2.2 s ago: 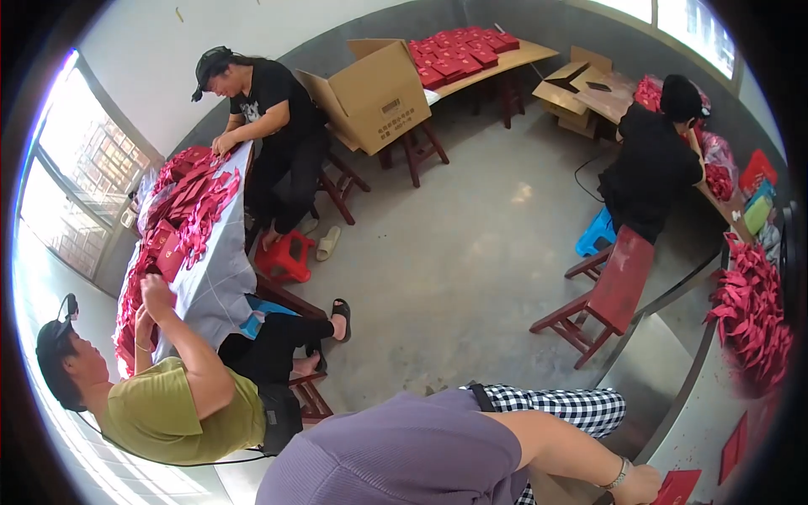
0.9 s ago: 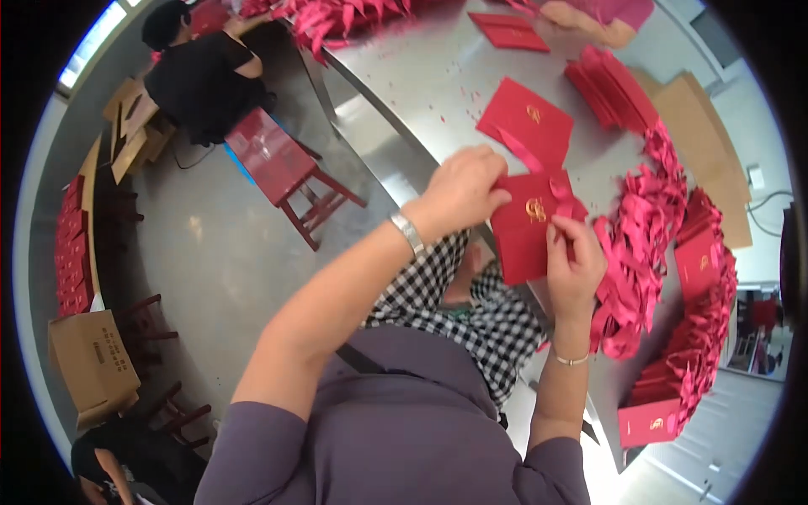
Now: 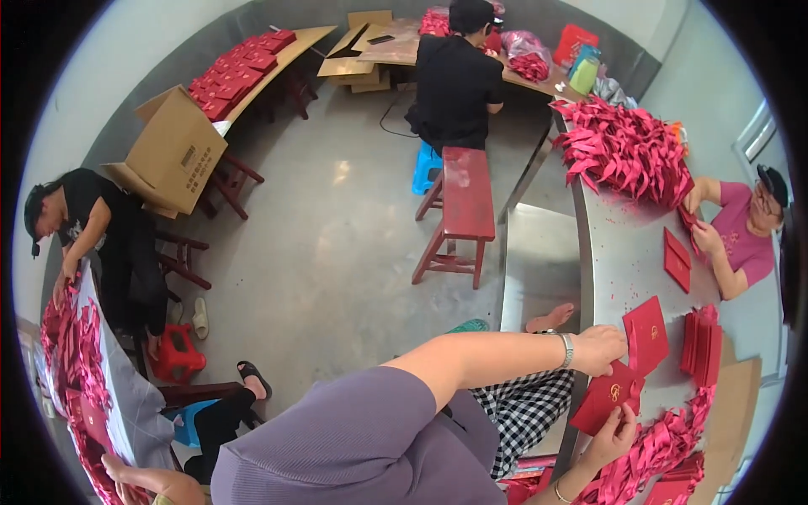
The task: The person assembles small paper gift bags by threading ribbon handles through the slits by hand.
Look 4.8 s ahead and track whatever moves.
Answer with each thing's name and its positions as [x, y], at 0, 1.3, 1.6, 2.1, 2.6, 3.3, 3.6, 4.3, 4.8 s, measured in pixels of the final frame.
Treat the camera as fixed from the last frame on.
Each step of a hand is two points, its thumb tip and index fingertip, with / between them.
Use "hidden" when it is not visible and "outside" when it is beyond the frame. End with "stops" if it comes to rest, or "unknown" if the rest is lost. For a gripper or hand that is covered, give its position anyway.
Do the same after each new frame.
red paper gift bag with gold logo: [607, 399] [601, 400] [600, 419] [594, 418] [592, 416] [596, 416] [599, 412] [606, 411] [609, 413]
pink satin ribbon: [631, 384] [640, 397] [642, 398] [637, 395] [638, 399] [637, 388] [641, 383] [640, 383] [641, 391]
left hand: [606, 375]/[613, 359] [602, 366]/[610, 355] [608, 393]/[613, 385] [604, 386]/[611, 385] [606, 384]/[611, 382] [605, 383]/[608, 379] [605, 379]/[607, 377] [611, 377]/[619, 381] [612, 378]/[612, 384]
right hand: [618, 410]/[622, 406] [635, 421]/[645, 421] [616, 412]/[620, 410] [609, 403]/[611, 406] [611, 400]/[611, 405] [608, 395]/[606, 405] [614, 392]/[611, 401] [607, 390]/[617, 389] [607, 393]/[618, 396]

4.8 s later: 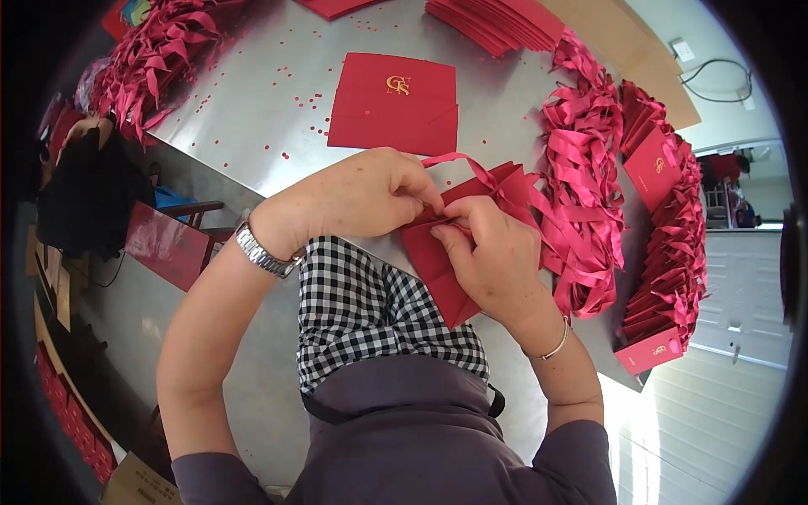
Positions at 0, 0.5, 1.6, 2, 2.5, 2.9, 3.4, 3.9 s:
red paper gift bag with gold logo: [470, 245] [471, 244] [463, 245] [458, 268] [461, 269] [457, 268] [456, 267] [469, 272]
pink satin ribbon: [475, 167] [476, 167] [468, 181] [413, 214] [419, 211] [459, 225] [449, 226] [450, 167]
pink satin ribbon: hidden hidden hidden [517, 203] [517, 203] [517, 203] [517, 203] [494, 177]
left hand: [416, 212]/[429, 210] [412, 224]/[422, 218] [402, 229]/[417, 223] [356, 154]/[360, 153] [362, 117]/[365, 118] [446, 171]/[456, 156] [437, 140]/[441, 140] [455, 220]/[448, 204]
right hand: [435, 231]/[453, 217] [432, 235]/[449, 225] [414, 263]/[439, 247] [430, 274]/[442, 242] [456, 301]/[491, 258] [450, 309]/[476, 267] [448, 310]/[472, 268] [501, 183]/[509, 178]

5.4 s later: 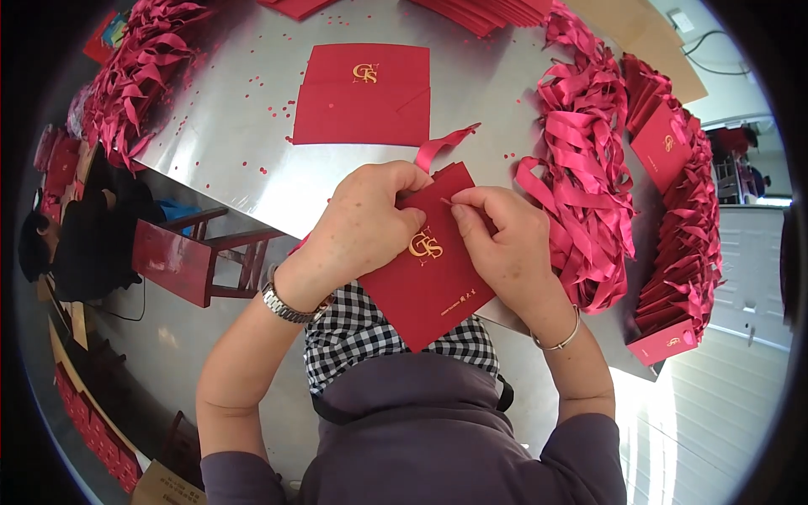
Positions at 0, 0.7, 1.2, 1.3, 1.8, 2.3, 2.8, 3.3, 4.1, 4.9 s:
red paper gift bag with gold logo: [423, 256] [421, 271] [445, 273] [443, 270] [443, 283] [430, 267] [441, 262] [458, 237] [453, 229] [443, 253]
pink satin ribbon: [436, 146] [423, 142] [443, 150] [445, 149] [420, 165] [396, 181] [426, 174] [454, 148] [433, 134] [445, 155]
pink satin ribbon: [447, 202] [453, 202] [457, 202] [462, 204] [468, 219] [451, 220] [480, 219] [512, 221] [526, 205] [423, 216]
left hand: [416, 215]/[424, 194] [419, 210]/[424, 191] [439, 194]/[451, 189] [444, 198]/[455, 192] [436, 215]/[435, 211] [323, 224]/[323, 177] [380, 263]/[371, 236] [398, 202]/[394, 178] [394, 204]/[375, 186] [399, 212]/[393, 196]
right hand: [460, 208]/[464, 203] [436, 206]/[443, 199] [461, 217]/[467, 197] [464, 215]/[472, 196] [453, 234]/[460, 178] [439, 239]/[447, 195] [487, 246]/[477, 203] [554, 275]/[558, 260] [597, 268]/[610, 259] [433, 225]/[436, 213]

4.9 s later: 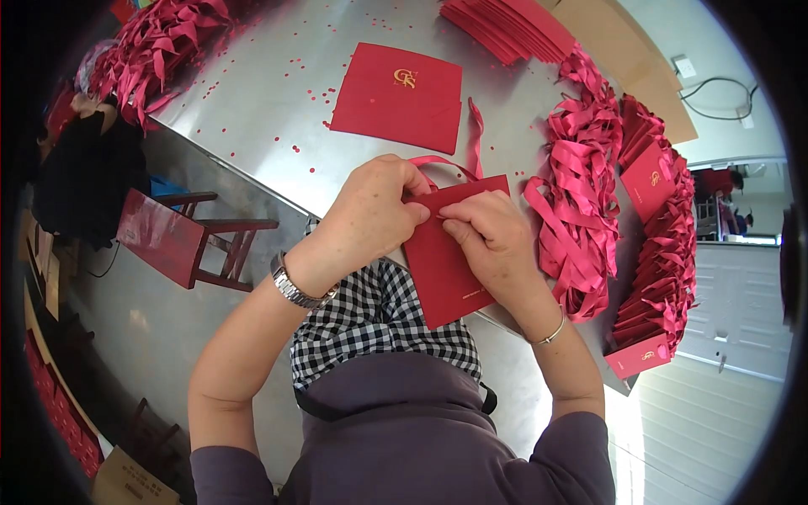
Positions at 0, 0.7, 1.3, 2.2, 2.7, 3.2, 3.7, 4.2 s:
red paper gift bag with gold logo: [454, 252] [455, 255] [443, 252] [427, 250] [435, 244] [441, 243] [457, 232] [477, 248]
pink satin ribbon: [467, 164] [468, 167] [469, 155] [461, 153] [458, 142] [452, 134] [457, 133] [473, 143]
pink satin ribbon: [441, 216] [444, 208] [437, 207] [410, 203] [435, 236] [432, 243] [405, 212] [449, 235]
left hand: [418, 210]/[413, 195] [413, 209]/[413, 200] [410, 198]/[412, 189] [405, 199]/[412, 192] [405, 201]/[410, 188] [407, 205]/[421, 191] [402, 206]/[419, 199] [426, 223]/[436, 216]
right hand: [448, 225]/[452, 215] [443, 213]/[455, 214] [448, 210]/[459, 212] [433, 202]/[444, 207] [433, 201]/[442, 202] [431, 200]/[440, 209] [424, 216]/[442, 196] [431, 239]/[454, 222]

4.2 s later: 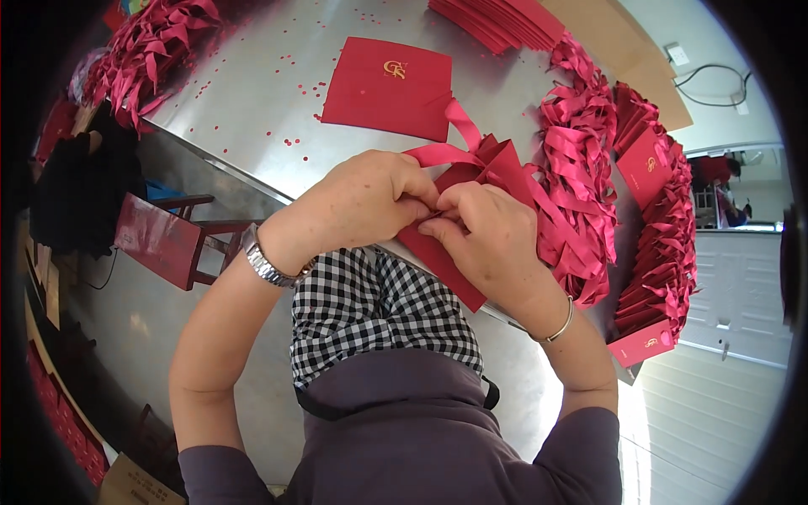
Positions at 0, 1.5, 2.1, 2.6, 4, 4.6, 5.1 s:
red paper gift bag with gold logo: [470, 227] [463, 224] [532, 224] [642, 175] stops
red paper gift bag with gold logo: [389, 88] [389, 88] [389, 88] [397, 88] [406, 234] [408, 236] [414, 238]
pink satin ribbon: [465, 130] [441, 130] [523, 141] hidden hidden hidden hidden
pink satin ribbon: [439, 213] [430, 194] [525, 199] [660, 165] [651, 164] stops
pink satin ribbon: hidden hidden hidden hidden [573, 215] [557, 227] [559, 214]
left hand: [420, 212]/[430, 204] [289, 141]/[289, 136] [436, 265]/[442, 239] [365, 73]/[364, 47] [404, 187]/[404, 168] [416, 188]/[417, 173] [410, 183]/[418, 169]
right hand: [425, 227]/[449, 209] [466, 280]/[497, 229] [564, 256]/[587, 216] [645, 190]/[665, 191] [448, 188]/[454, 186] [437, 178]/[449, 181] [435, 171]/[448, 174]

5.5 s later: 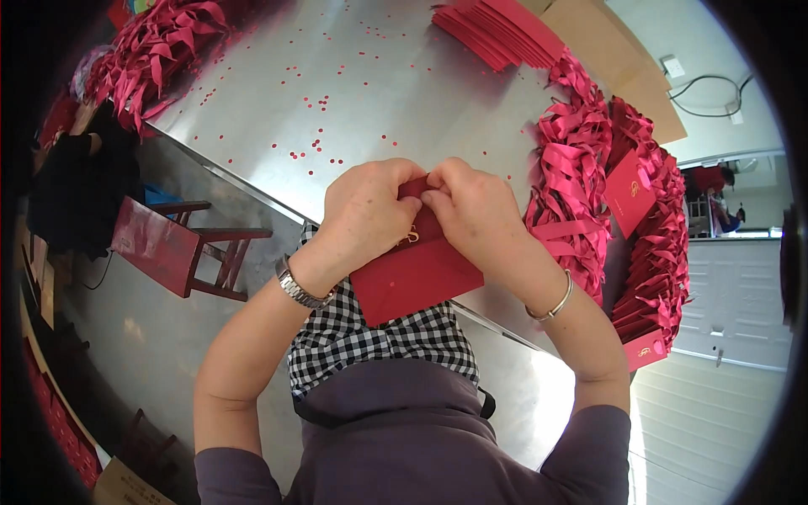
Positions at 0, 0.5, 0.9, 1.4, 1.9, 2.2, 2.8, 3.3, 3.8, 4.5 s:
red paper gift bag with gold logo: [413, 252] [414, 252] [404, 267] [398, 265] [405, 262] [416, 257] [416, 243] [433, 234] [437, 252] [431, 253]
pink satin ribbon: [559, 230] [560, 230] [437, 209] [419, 208] [442, 219] [464, 231] [495, 217] [463, 205] [460, 200] [453, 201]
left hand: [410, 198]/[413, 179] [412, 201]/[424, 185] [424, 197]/[432, 198] [337, 122]/[342, 109] [342, 233]/[342, 201] [363, 226]/[358, 202] [366, 202]/[358, 190] [384, 203]/[375, 191] [387, 218]/[387, 201] [375, 224]/[373, 211]
right hand: [432, 192]/[443, 185] [440, 190]/[442, 177] [441, 220]/[446, 204] [425, 227]/[435, 196] [437, 238]/[443, 207] [531, 249]/[527, 232] [579, 272]/[589, 260] [446, 252]/[448, 237] [416, 232]/[424, 230] [401, 232]/[410, 237]

